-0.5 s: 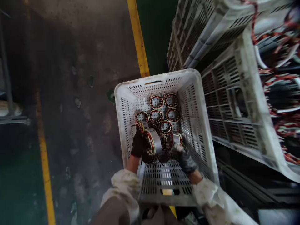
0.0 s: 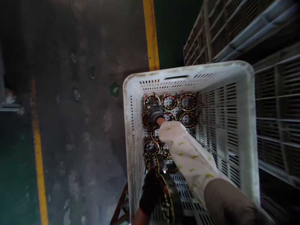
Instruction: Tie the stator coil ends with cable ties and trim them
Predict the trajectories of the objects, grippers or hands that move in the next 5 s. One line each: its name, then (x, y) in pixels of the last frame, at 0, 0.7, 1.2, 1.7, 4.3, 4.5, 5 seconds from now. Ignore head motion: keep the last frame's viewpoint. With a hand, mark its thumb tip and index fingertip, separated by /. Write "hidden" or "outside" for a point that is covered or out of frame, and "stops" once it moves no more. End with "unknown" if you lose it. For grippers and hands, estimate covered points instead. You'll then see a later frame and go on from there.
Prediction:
copper-wound stator: (168, 195) (152, 108) (154, 101) stops
copper-wound stator: hidden hidden hidden hidden (197, 153) (192, 115) (194, 98)
left hand: (156, 182)/(156, 170) (154, 119)/(156, 115) (173, 116)/(166, 120) unknown

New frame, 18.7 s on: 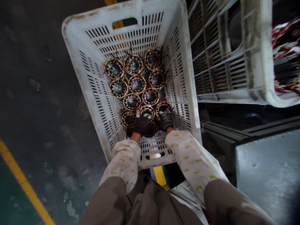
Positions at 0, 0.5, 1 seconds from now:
left hand: (149, 122)/(151, 117) (153, 124)/(152, 116) outside

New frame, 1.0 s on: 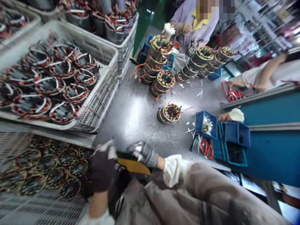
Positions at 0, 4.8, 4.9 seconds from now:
left hand: (125, 146)/(127, 138) (104, 170)/(92, 161) (118, 158)/(107, 150)
right hand: (140, 148)/(135, 147) (165, 111)/(166, 110) (165, 109)/(166, 109)

